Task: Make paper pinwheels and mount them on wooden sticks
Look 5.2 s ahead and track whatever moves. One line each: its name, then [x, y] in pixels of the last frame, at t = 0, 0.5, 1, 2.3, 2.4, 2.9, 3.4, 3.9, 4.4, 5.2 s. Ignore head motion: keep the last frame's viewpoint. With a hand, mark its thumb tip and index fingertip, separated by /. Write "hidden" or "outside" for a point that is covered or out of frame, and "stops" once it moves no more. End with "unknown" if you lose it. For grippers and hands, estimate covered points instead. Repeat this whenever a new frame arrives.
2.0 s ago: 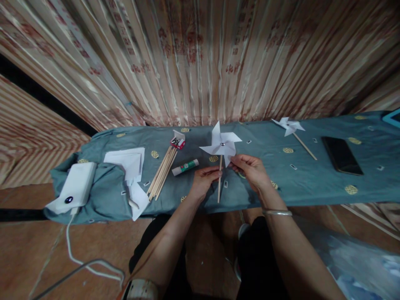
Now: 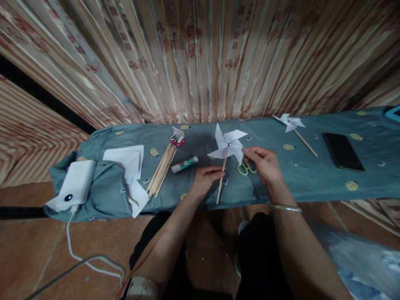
white paper pinwheel on a wooden stick: [228, 147] [226, 146] [226, 145] [228, 147] [233, 149] [233, 149] [231, 149] [230, 148] [237, 154] [234, 150]
left hand: [229, 173]/[225, 169] [228, 172]/[224, 168] [228, 172]/[224, 168] [229, 174]/[225, 169] [230, 176]/[226, 171] [230, 177]/[227, 172] [230, 177]/[226, 171] [229, 175]/[225, 170] [232, 181]/[229, 176] [230, 178]/[228, 173]
right hand: [241, 150]/[243, 153] [236, 153]/[237, 157] [232, 156]/[234, 160] [253, 146]/[254, 151] [253, 145]/[254, 148] [246, 149]/[248, 152] [242, 152]/[244, 157] [238, 155]/[238, 164] [259, 146]/[258, 152] [248, 152]/[249, 156]

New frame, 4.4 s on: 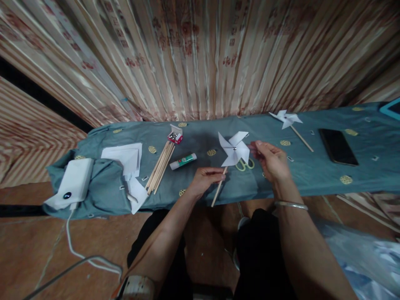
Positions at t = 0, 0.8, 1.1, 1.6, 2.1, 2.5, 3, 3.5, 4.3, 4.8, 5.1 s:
white paper pinwheel on a wooden stick: [234, 150] [231, 146] [229, 145] [228, 144] [223, 142] [235, 147] [231, 145] [229, 145] stops
left hand: [229, 177]/[226, 172] [228, 173]/[225, 169] [228, 173]/[225, 168] [228, 172]/[224, 167] [224, 168]/[220, 164] [229, 175]/[227, 170] [228, 173]/[226, 168] stops
right hand: [255, 142]/[255, 148] [244, 148]/[245, 152] [242, 148]/[243, 153] [238, 150]/[240, 155] [246, 148]/[244, 157] [253, 141]/[251, 145] [248, 145]/[249, 152] [242, 148]/[243, 153] [237, 151]/[237, 157] [233, 153]/[233, 158] [230, 154]/[230, 158]

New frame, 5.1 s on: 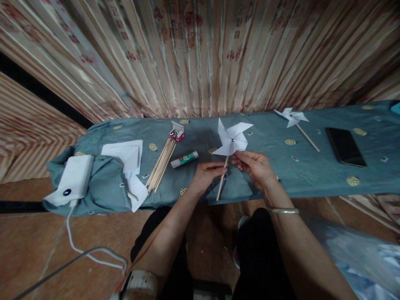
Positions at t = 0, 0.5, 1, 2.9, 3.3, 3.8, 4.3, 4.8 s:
white paper pinwheel on a wooden stick: [231, 142] [233, 143] [217, 132] [284, 115] [277, 120] stops
left hand: [230, 170]/[228, 165] [231, 170]/[229, 165] [225, 159]/[222, 155] [232, 165]/[232, 164] [224, 179]/[224, 181] unknown
right hand: [234, 153]/[233, 157] [231, 154]/[230, 161] [219, 175]/[220, 178] [291, 139]/[304, 140] [238, 157]/[237, 157] [189, 187]/[191, 192] stops

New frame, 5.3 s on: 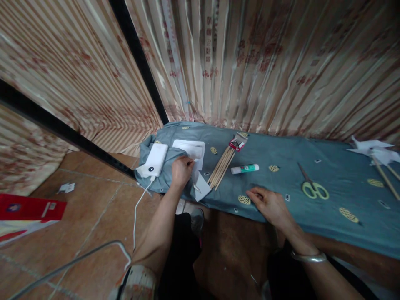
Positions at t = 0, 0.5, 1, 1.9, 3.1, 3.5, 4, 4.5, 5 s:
white paper square: [194, 153] [194, 154] [254, 182] [264, 191] [266, 191] [265, 192] [266, 191] [268, 191] [280, 188]
left hand: [193, 162]/[195, 163] [192, 158]/[193, 161] [249, 195]/[252, 194] [272, 223]/[283, 212] [258, 224]/[267, 205] [245, 217]/[255, 202] [242, 218]/[251, 202] [253, 210]/[263, 190] [279, 205]/[286, 201]
right hand: [247, 192]/[249, 198] [248, 191]/[249, 199] [278, 196]/[272, 189] [279, 192]/[275, 194] [268, 194]/[272, 185] [288, 200]/[288, 190] [284, 201]/[281, 195] [276, 198]/[278, 195] [285, 209]/[280, 203]

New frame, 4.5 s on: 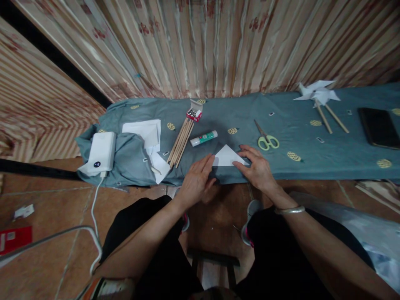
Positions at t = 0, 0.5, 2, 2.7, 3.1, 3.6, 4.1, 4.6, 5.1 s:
white paper square: [227, 157] [236, 151] [231, 159] [227, 158] [230, 157] [227, 156] [227, 156] [227, 155] [228, 159]
left hand: [213, 178]/[217, 157] [233, 167]/[240, 162] [221, 172]/[225, 153] [221, 166]/[221, 170] [223, 171]/[230, 158] [230, 181]/[233, 162] [229, 181]/[233, 162] [228, 182]/[231, 162] [218, 184]/[222, 165]
right hand: [233, 161]/[235, 158] [239, 169]/[235, 165] [240, 158]/[240, 161] [241, 161]/[237, 161] [237, 155]/[235, 159] [238, 156]/[239, 160] [238, 156]/[238, 159] [234, 160]/[237, 158] [244, 163]/[245, 157]

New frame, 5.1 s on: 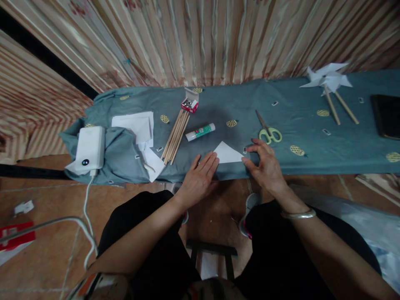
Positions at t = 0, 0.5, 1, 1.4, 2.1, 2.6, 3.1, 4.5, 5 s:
white paper square: [226, 154] [225, 154] [228, 159] [225, 154] [215, 128] [208, 122] [205, 115] [219, 121] [219, 122]
green-handled scissors: [266, 130] [266, 130] [266, 130] [266, 130] [262, 130] [245, 142] [240, 157] [244, 158] [243, 159]
left hand: [215, 181]/[220, 160] [200, 183]/[205, 165] [210, 166]/[202, 144] [226, 157]/[220, 164] [210, 129]/[205, 135] [203, 124]/[201, 127] [200, 117]/[198, 119] [215, 123]/[212, 129] [215, 123]/[211, 129]
right hand: [243, 158]/[245, 152] [253, 154]/[246, 153] [244, 156]/[241, 155] [247, 149]/[242, 147] [263, 135]/[266, 133] [249, 145]/[246, 143] [244, 162]/[237, 155] [247, 166]/[235, 159] [245, 167]/[236, 160]

